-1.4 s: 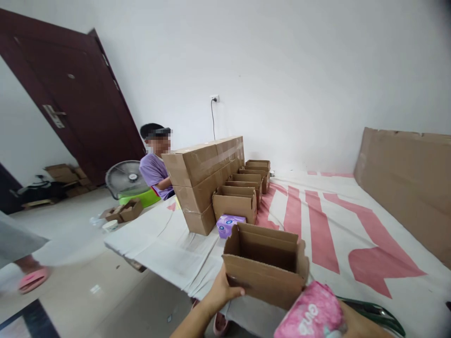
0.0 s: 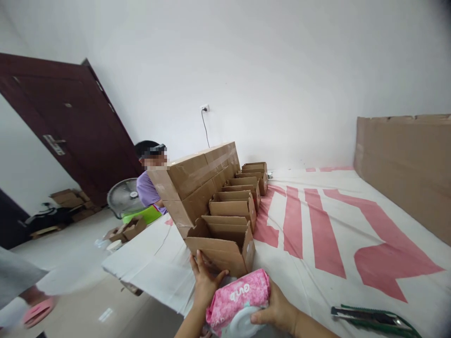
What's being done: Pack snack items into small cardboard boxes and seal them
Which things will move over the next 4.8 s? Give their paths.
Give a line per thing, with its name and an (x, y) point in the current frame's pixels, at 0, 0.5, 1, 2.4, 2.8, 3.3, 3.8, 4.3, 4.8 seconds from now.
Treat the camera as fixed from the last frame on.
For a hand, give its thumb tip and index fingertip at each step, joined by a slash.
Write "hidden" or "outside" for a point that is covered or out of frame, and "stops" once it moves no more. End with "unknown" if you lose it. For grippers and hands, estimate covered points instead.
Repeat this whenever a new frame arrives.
pink wet wipes pack: (239, 304) (239, 303) (239, 303) (221, 257) (221, 253) (223, 246) stops
small open cardboard box: (221, 246) (226, 237) (228, 231) (228, 220) stops
small blue-edged white sticker: hidden (252, 227) (252, 227) (252, 227) (252, 227) (252, 227) (252, 227) (252, 227) (243, 221)
left hand: (223, 268)/(197, 251) (228, 256)/(203, 242) (231, 248)/(208, 234) (226, 277)/(226, 247) (229, 271)/(228, 242) (231, 263)/(229, 236) (232, 257)/(226, 238) stops
right hand: (256, 326)/(250, 278) (255, 327)/(251, 281) (256, 327)/(250, 282) (254, 306)/(254, 279) (256, 307)/(251, 284) (256, 308)/(251, 287) (256, 302)/(251, 290) (254, 225)/(257, 221) (248, 224)/(253, 222)

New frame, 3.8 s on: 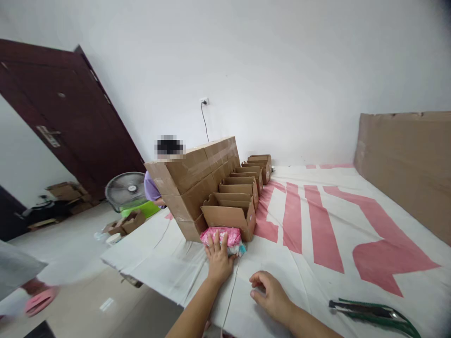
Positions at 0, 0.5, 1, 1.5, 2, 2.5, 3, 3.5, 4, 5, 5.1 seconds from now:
small blue-edged white sticker: (251, 217) (251, 217) (244, 216) (248, 218) (249, 217) (254, 214) (255, 194) (252, 193) (262, 198) (300, 221) (328, 234)
right hand: (255, 296)/(250, 284) (254, 221)/(257, 217) (248, 220)/(253, 217) (251, 214)/(252, 216) (251, 213)/(250, 213) (257, 211)/(256, 211) (257, 194)/(257, 194) (256, 193)/(255, 193) (255, 193)/(255, 193) (295, 224)/(299, 224) (321, 238)/(327, 239)

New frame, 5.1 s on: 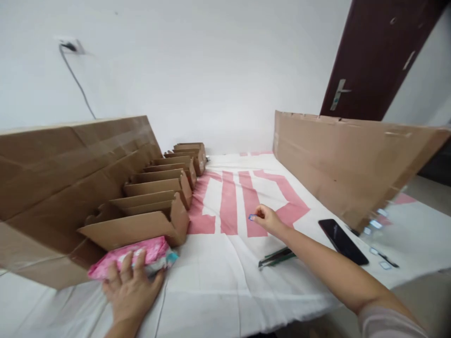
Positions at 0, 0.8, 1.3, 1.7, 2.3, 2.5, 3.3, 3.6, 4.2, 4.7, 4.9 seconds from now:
small blue-edged white sticker: (252, 217) hidden hidden hidden (236, 332) outside outside outside outside outside outside
left hand: (161, 263)/(145, 249) (164, 274)/(149, 251) (160, 297)/(143, 272) outside outside/(189, 314) (47, 318)/(34, 307) outside outside outside outside outside

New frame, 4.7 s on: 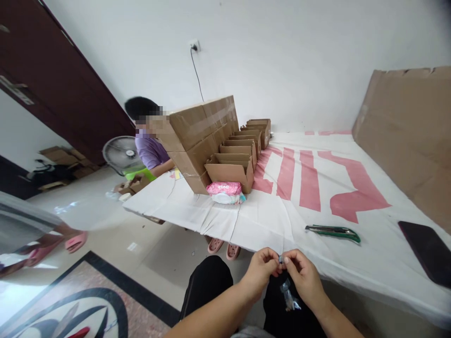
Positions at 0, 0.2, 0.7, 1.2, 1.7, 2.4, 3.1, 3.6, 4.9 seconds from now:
yellow sticker backing sheet: (177, 174) (177, 174) (177, 174) (177, 174) (208, 219) (272, 228) stops
small blue-edged white sticker: (281, 259) (279, 258) (287, 253) (273, 262) (299, 249) (281, 240) (282, 244) (287, 235) hidden
small blue-edged white sticker: hidden hidden (268, 254) hidden hidden hidden hidden (281, 243) (280, 243)
left hand: (281, 263)/(278, 262) (277, 264)/(275, 260) (267, 258)/(265, 256) (262, 254)/(260, 249) (239, 238)/(227, 225) (271, 247)/(277, 245) (275, 251)/(280, 253) (276, 252)/(280, 253) (275, 241)/(274, 233)
right hand: (284, 257)/(283, 263) (285, 256)/(284, 261) (291, 252)/(289, 255) (279, 259)/(277, 263) (305, 249)/(302, 252) (286, 245)/(283, 244) (286, 244)/(282, 240) (290, 232)/(290, 232) (283, 237)/(284, 239)

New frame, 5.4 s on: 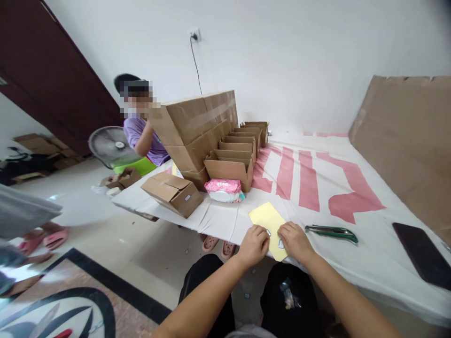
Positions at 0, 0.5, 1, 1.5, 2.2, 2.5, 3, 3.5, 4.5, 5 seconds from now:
yellow sticker backing sheet: (270, 228) (272, 228) (271, 227) (271, 225) (273, 230) (273, 229) (274, 230) (279, 232) (284, 229) (297, 229)
green utility knife: (333, 233) (333, 233) (333, 233) (333, 233) (333, 233) (333, 233) (333, 233) (320, 227) (330, 235) (327, 228)
left hand: (268, 239)/(271, 241) (269, 239)/(272, 240) (272, 238)/(273, 233) (278, 242)/(277, 239) (271, 240)/(272, 242) (270, 240)/(274, 240) (271, 243)/(276, 238) (273, 246)/(276, 243) (268, 242)/(273, 238) (269, 243)/(273, 237)
right hand: (282, 233)/(277, 237) (296, 234)/(284, 231) (284, 234)/(283, 237) (280, 237)/(281, 241) (280, 228)/(278, 231) (281, 235)/(278, 239) (293, 235)/(281, 232) (319, 229)/(311, 220) (276, 266)/(276, 237) (329, 235)/(325, 226)

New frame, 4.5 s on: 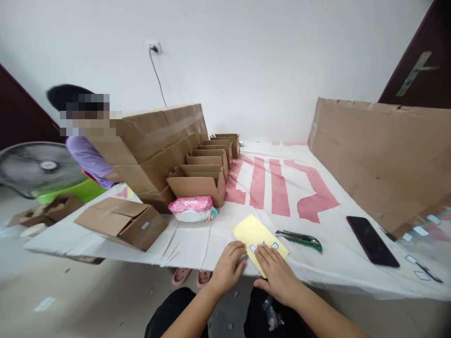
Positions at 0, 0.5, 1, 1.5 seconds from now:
yellow sticker backing sheet: (259, 241) (272, 239) (279, 245) (292, 238)
green utility knife: (300, 239) (298, 233) (308, 232) (319, 234)
left hand: (244, 260)/(249, 255) (245, 260)/(249, 253) (268, 274)/(275, 255) (293, 271)/(295, 251)
right hand: (254, 285)/(252, 252) (300, 240)/(296, 231) (317, 240)/(315, 234) (323, 243)/(323, 237)

